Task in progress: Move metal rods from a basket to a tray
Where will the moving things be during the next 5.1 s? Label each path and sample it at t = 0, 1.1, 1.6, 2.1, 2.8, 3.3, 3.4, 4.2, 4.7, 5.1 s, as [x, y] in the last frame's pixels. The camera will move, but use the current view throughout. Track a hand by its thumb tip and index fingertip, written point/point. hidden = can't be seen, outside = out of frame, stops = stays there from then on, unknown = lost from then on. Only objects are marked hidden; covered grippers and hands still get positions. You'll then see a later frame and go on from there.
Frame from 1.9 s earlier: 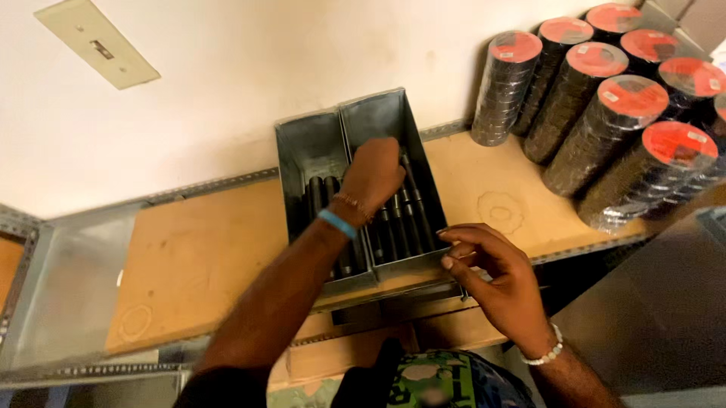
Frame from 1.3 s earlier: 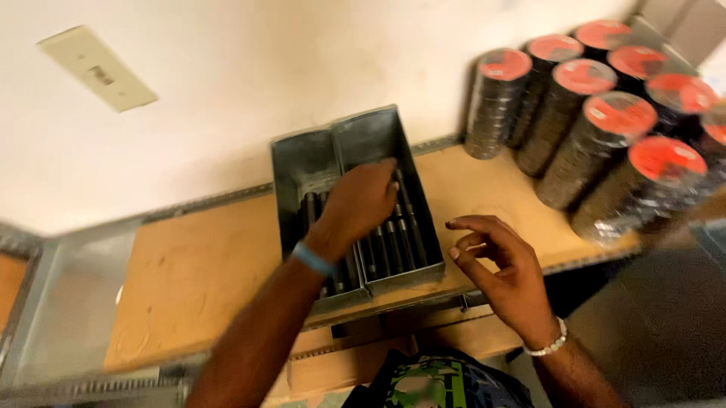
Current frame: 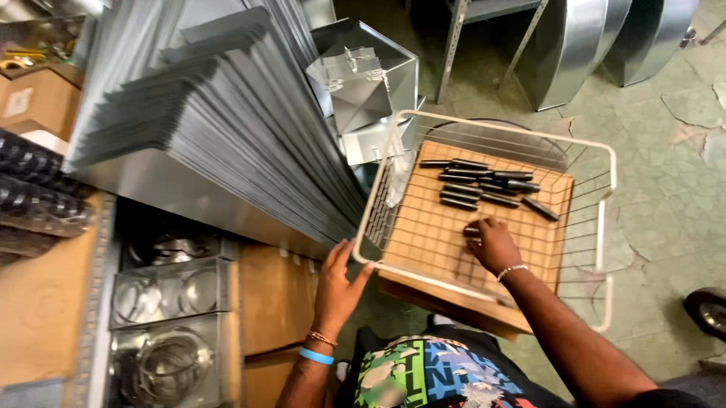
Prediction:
black threaded metal rod: [472, 232] [286, 297] outside hidden hidden hidden hidden hidden hidden hidden
black threaded metal rod: hidden hidden hidden hidden hidden [479, 238] [479, 238] [446, 221] [224, 342] outside
left hand: [373, 266]/[356, 241] [272, 324]/[261, 306] outside outside outside [303, 309]/[285, 283] [320, 312]/[305, 298] [332, 351]/[335, 358] [239, 351]/[210, 331] outside
right hand: [469, 245]/[471, 227] [294, 309]/[282, 288] outside outside outside/[20, 375] [370, 258]/[379, 222] [416, 248]/[428, 224] [445, 229]/[443, 221] [262, 338]/[254, 322] outside

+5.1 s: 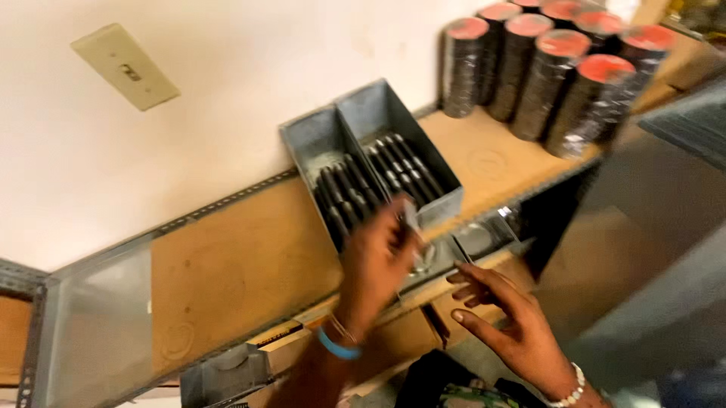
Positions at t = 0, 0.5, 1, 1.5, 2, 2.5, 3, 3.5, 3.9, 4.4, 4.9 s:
black threaded metal rod: [408, 224] hidden hidden hidden hidden hidden hidden hidden [318, 184] stops
black threaded metal rod: hidden hidden hidden hidden hidden outside outside [607, 343] [468, 263] [380, 122] hidden
left hand: [420, 231]/[414, 201] [311, 168]/[314, 175] [314, 181]/[314, 183] [590, 254]/[588, 240] outside outside outside [609, 368]/[597, 320] [478, 262]/[460, 221] [388, 130]/[377, 117] [430, 154]/[419, 159]
right hand: [455, 314]/[458, 263] [440, 225]/[430, 201] [443, 214]/[436, 194] [607, 277]/[625, 251] outside outside outside [599, 361]/[603, 334] [480, 302]/[489, 261] [475, 216]/[467, 198] [497, 178]/[487, 163]

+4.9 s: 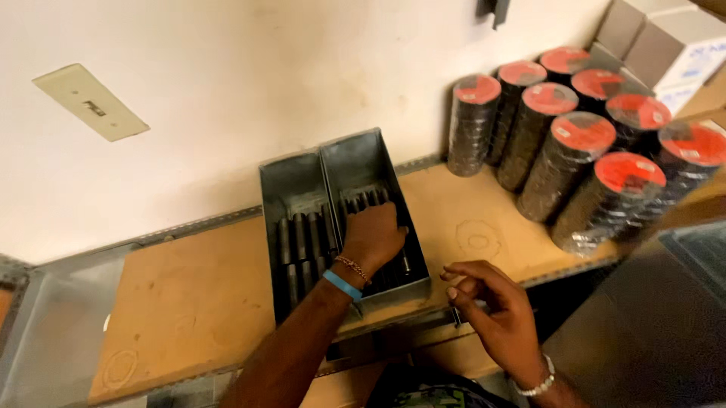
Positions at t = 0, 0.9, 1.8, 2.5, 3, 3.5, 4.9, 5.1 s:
black threaded metal rod: outside outside outside outside [397, 361] hidden hidden hidden
left hand: [405, 230]/[390, 235] outside outside outside [406, 348]/[409, 312] [392, 238]/[376, 239] outside outside
right hand: [452, 292]/[445, 271] outside outside outside outside/[447, 391] [441, 301]/[440, 278] outside outside

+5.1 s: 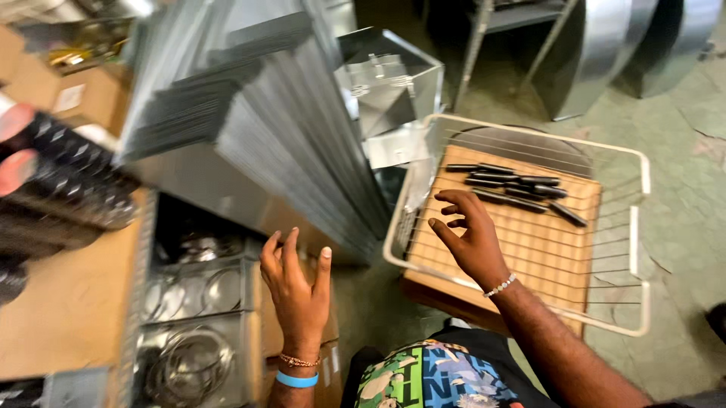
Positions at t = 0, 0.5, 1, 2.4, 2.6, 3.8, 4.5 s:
black threaded metal rod: [525, 205] [513, 203] [510, 199] hidden hidden hidden hidden
black threaded metal rod: [567, 214] [567, 214] [567, 214] [567, 214] [567, 214] [567, 214] [548, 206]
left hand: [326, 252]/[298, 231] [431, 232]/[402, 215] [414, 245]/[387, 232] outside outside [257, 282]/[227, 260] [409, 273]/[387, 251]
right hand: [432, 221]/[435, 199] [517, 215]/[520, 198] [507, 207]/[508, 199] [104, 374]/[76, 368] [75, 355]/[50, 354] [360, 225]/[360, 198] [544, 211]/[553, 199]

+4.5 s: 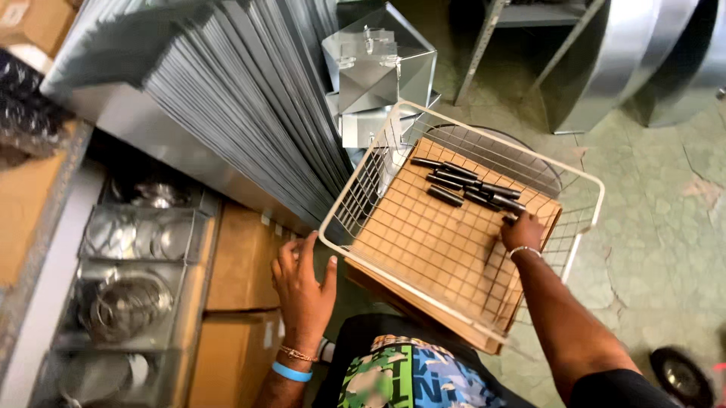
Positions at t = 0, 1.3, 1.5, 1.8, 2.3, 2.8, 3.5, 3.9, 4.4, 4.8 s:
black threaded metal rod: [509, 220] [92, 353] outside outside hidden hidden hidden hidden hidden hidden
black threaded metal rod: [445, 196] [445, 196] [445, 196] [445, 196] [445, 196] [445, 196] [445, 196] [445, 196] [440, 188] [437, 183]
left hand: [331, 260]/[314, 235] [113, 347]/[67, 308] [15, 360]/outside outside outside outside [88, 247]/[43, 217] [223, 223]/[197, 189] [308, 225]/[290, 195] [304, 244]/[282, 218]
right hand: [506, 224]/[518, 214] [142, 319]/[133, 301] [82, 327]/[64, 310] outside outside outside [132, 214]/[128, 180] [347, 197]/[355, 171] [441, 193]/[451, 180] [428, 184]/[442, 182]

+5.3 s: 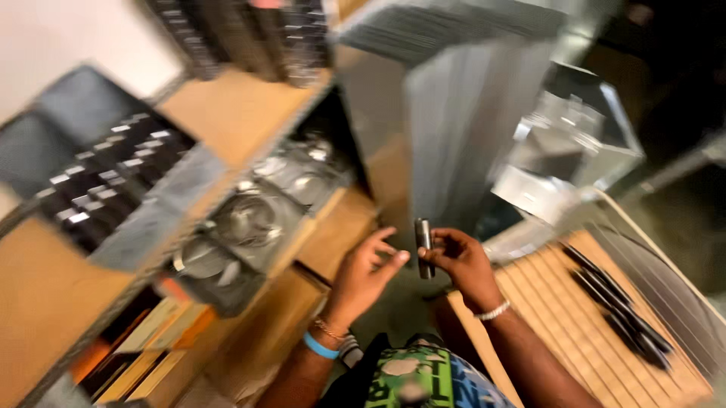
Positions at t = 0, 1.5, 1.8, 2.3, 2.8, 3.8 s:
black threaded metal rod: [424, 248] [112, 189] hidden hidden hidden hidden
black threaded metal rod: [657, 348] [657, 348] [657, 348] [657, 348] [657, 348] [635, 338]
left hand: [404, 255]/[391, 230] [98, 182]/[97, 188] [100, 168]/[86, 166] [277, 182]/[254, 157] [427, 225]/[417, 190] [495, 261]/[484, 229]
right hand: [419, 254]/[427, 232] [192, 151]/[177, 141] [190, 138]/[175, 121] [316, 168]/[318, 142] [519, 255]/[536, 239] [632, 343]/[648, 342]

